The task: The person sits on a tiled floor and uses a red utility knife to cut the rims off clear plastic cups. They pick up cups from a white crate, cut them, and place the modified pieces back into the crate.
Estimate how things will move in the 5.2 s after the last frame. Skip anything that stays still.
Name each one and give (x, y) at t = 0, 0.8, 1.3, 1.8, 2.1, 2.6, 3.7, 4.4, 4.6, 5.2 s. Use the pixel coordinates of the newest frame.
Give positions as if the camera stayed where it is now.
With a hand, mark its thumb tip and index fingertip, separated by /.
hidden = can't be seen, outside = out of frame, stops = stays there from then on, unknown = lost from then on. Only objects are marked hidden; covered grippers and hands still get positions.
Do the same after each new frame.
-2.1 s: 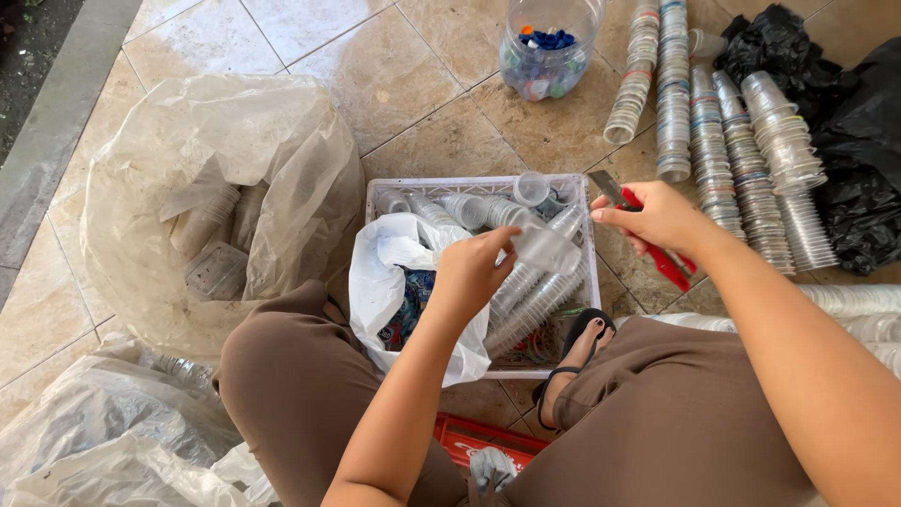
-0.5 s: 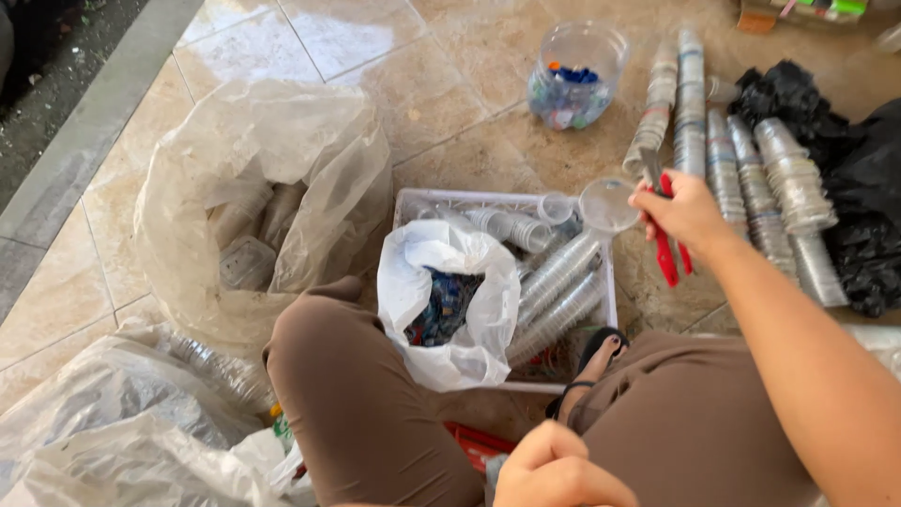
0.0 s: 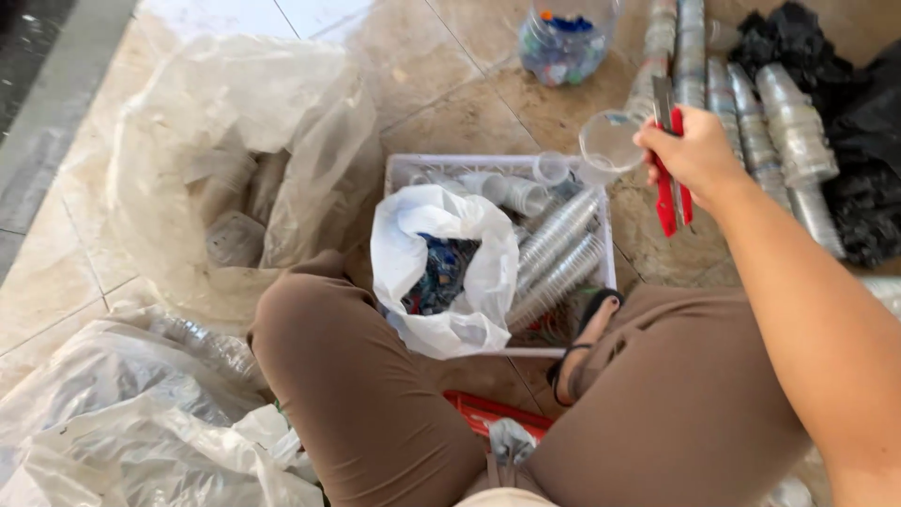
red utility knife: (669, 158) (633, 188) (630, 166) (619, 187) (604, 206) (579, 196) (609, 190) stops
clear plastic cup: (610, 145) (569, 171) (570, 159) (559, 182) (542, 200) (533, 232) (512, 223) (507, 238) (504, 239) (505, 247)
right hand: (641, 139)/(645, 135) (603, 160)/(605, 149) (605, 152)/(607, 142) (592, 172)/(593, 164) (577, 188)/(577, 180) (545, 218)/(553, 204) (554, 215)/(552, 179) (552, 225)/(548, 183) (550, 229)/(543, 187) (551, 230)/(542, 192)

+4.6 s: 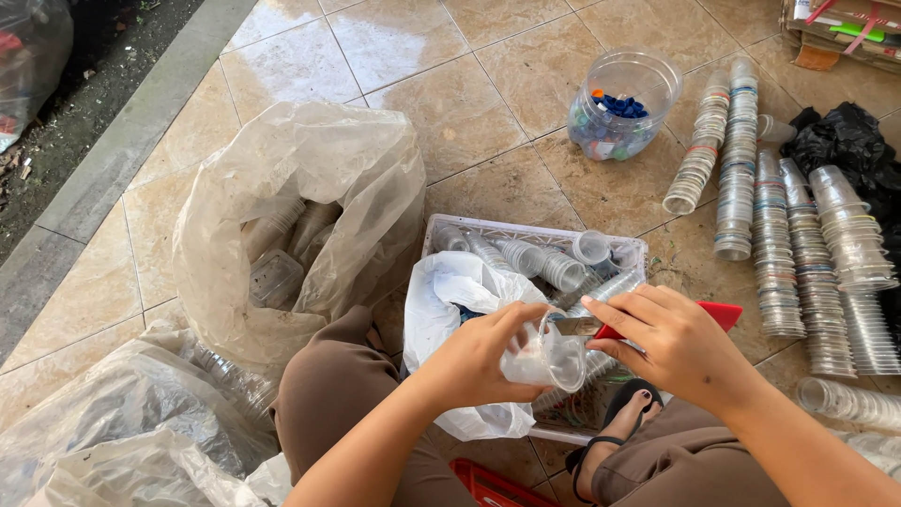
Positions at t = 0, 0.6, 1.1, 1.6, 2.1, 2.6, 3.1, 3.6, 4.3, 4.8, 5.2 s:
red utility knife: (650, 323) (652, 321) (643, 325) (649, 328) (650, 334) (641, 330) (621, 332) (636, 330) (659, 339) (673, 324) (671, 327)
clear plastic cup: (543, 356) (545, 363) (538, 370) (531, 352) (548, 370) (565, 360) (574, 367) (566, 365) (549, 370) (550, 373) (553, 376)
left hand: (540, 394)/(550, 315) (538, 398)/(552, 322) (529, 407)/(544, 332) (531, 401)/(534, 319) (541, 409)/(546, 327) (567, 410)/(575, 341) (577, 415)/(591, 344) (555, 411)/(585, 359) (542, 420)/(569, 349) (544, 421)/(567, 353) (545, 422)/(570, 361)
right hand: (592, 349)/(587, 306) (593, 348)/(585, 308) (585, 354)/(575, 314) (584, 350)/(580, 312) (584, 356)/(581, 316) (591, 356)/(606, 316) (595, 341)/(596, 321) (596, 334)/(596, 338) (609, 342)/(630, 354) (613, 319)/(629, 328) (607, 321)/(622, 328)

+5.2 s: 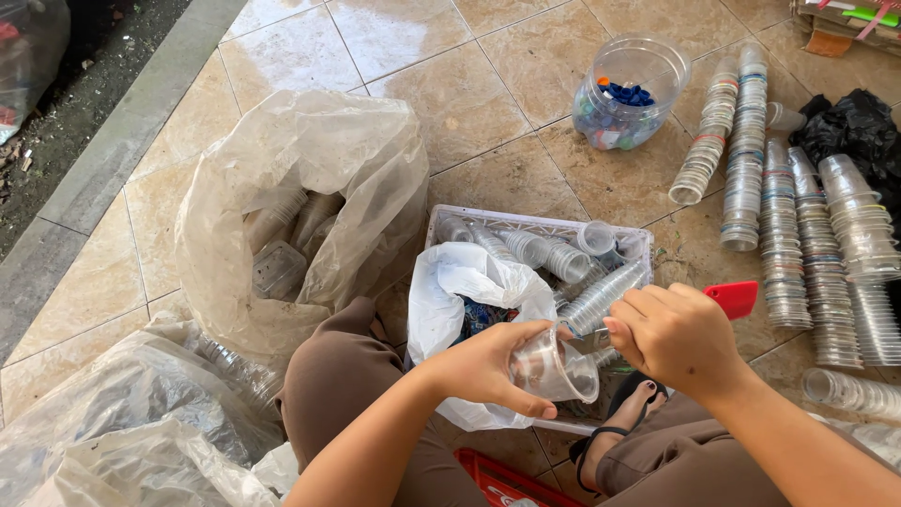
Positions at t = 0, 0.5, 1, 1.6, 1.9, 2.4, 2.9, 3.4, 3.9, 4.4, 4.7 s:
red utility knife: (673, 317) (662, 318) (655, 320) (655, 322) (650, 318) (646, 311) (635, 303) (616, 308) (625, 304) (639, 289) (641, 290)
clear plastic cup: (553, 368) (549, 376) (553, 379) (558, 389) (555, 390) (544, 379) (530, 378) (546, 359) (549, 334) (569, 302) (570, 291)
left hand: (545, 413)/(570, 352) (531, 423)/(564, 372) (534, 425)/(560, 387) (534, 435)/(572, 401) (528, 431)/(568, 403) (516, 412)/(564, 389) (499, 419)/(561, 389) (530, 418)/(572, 358) (544, 370)/(558, 292) (543, 316)/(551, 281) (543, 312)/(540, 289)
right hand: (608, 311)/(623, 319) (602, 319)/(614, 323) (589, 323)/(608, 329) (594, 325)/(612, 329) (593, 325)/(608, 328) (590, 314)/(602, 321) (639, 270)/(609, 317) (573, 335)/(574, 320) (590, 312)/(586, 307) (605, 292)/(605, 287) (606, 291)/(605, 289)

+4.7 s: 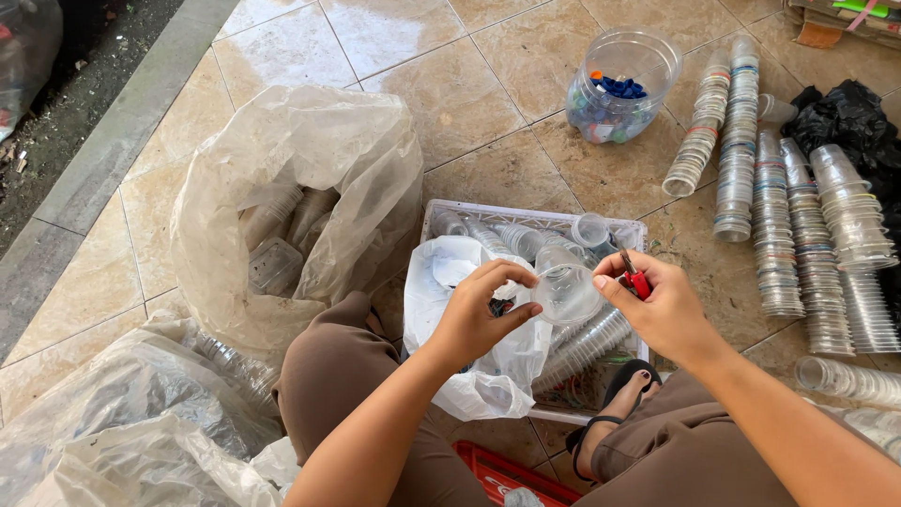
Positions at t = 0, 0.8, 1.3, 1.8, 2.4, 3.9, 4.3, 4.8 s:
red utility knife: (636, 283) (615, 300) (612, 300) (616, 294) (606, 363) (613, 362) (605, 357) (603, 362)
clear plastic cup: (566, 286) (549, 267) (542, 272) (522, 272) (521, 261) (523, 284) stops
left hand: (540, 307)/(536, 283) (523, 282)/(528, 272) (523, 286)/(520, 277) (515, 276)/(514, 272) (526, 277)/(532, 284) (524, 276)/(530, 278) (526, 274)/(530, 278) (532, 281)/(536, 285)
right hand: (602, 285)/(601, 283) (585, 299)/(582, 302) (580, 299)/(576, 304) (586, 292)/(590, 291) (573, 295)/(564, 327) (578, 291)/(571, 312) (576, 300)/(571, 316) (578, 301)/(569, 324)

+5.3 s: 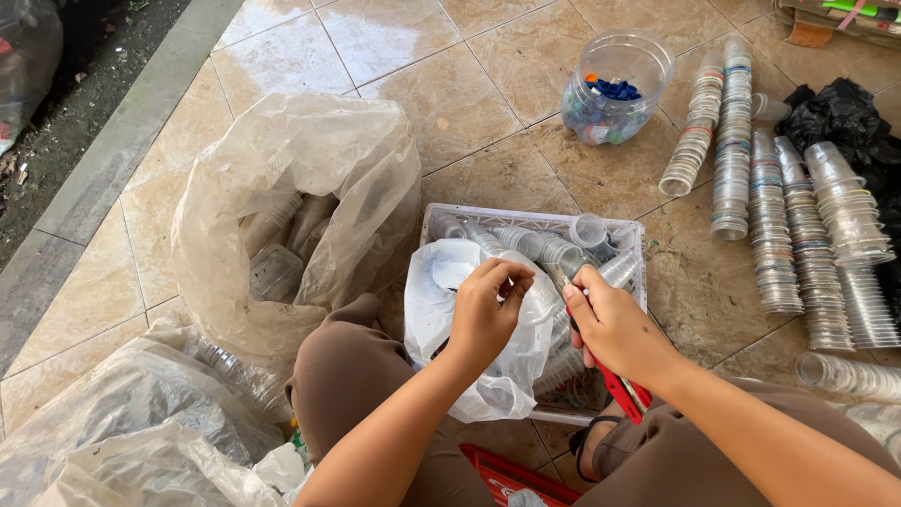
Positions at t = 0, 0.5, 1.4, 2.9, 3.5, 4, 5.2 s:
red utility knife: (602, 352) (603, 358) (576, 354) (558, 356) (588, 313) (593, 317) (592, 359)
clear plastic cup: (525, 283) (518, 282) (519, 282) (512, 293) (540, 326) (538, 313) (503, 273)
left hand: (529, 277)/(532, 276) (530, 278)/(538, 281) (527, 290)/(536, 288) (508, 294)/(507, 291) (522, 302)/(524, 299) (505, 284)/(544, 291) (508, 286)/(505, 262)
right hand: (572, 291)/(567, 310) (567, 304)/(566, 321) (558, 293)/(544, 307) (545, 304)/(540, 323) (555, 306)/(557, 304) (558, 300)/(560, 295) (567, 294)/(557, 311)

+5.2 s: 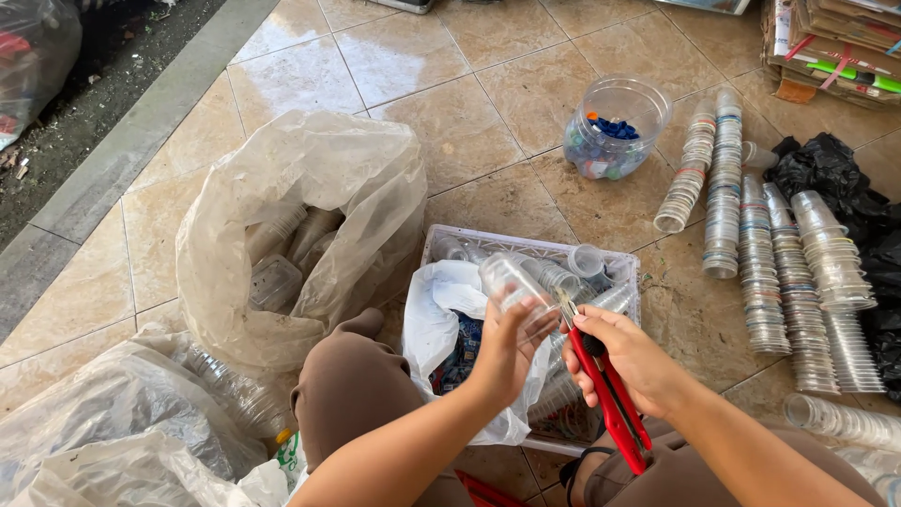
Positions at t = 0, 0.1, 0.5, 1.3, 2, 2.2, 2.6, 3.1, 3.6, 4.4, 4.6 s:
clear plastic cup: (518, 292) (518, 297) (509, 286) (503, 283) (508, 285) (507, 283) (529, 292) (528, 292) (510, 287) (504, 270) (510, 272)
left hand: (524, 304)/(518, 282) (521, 306)/(513, 282) (516, 297)/(506, 276) (513, 294)/(501, 273) (524, 299)/(499, 278) (521, 295)/(496, 277) (515, 293)/(520, 285) (521, 291)/(505, 281) (514, 293)/(500, 286) (501, 276)/(491, 259) (508, 284)/(496, 256)
right hand: (580, 315)/(569, 331) (577, 317)/(568, 334) (576, 321)/(564, 338) (571, 330)/(562, 346) (570, 329)/(563, 345) (570, 331)/(564, 348) (578, 315)/(563, 326) (586, 316)/(562, 319) (577, 318)/(560, 329) stops

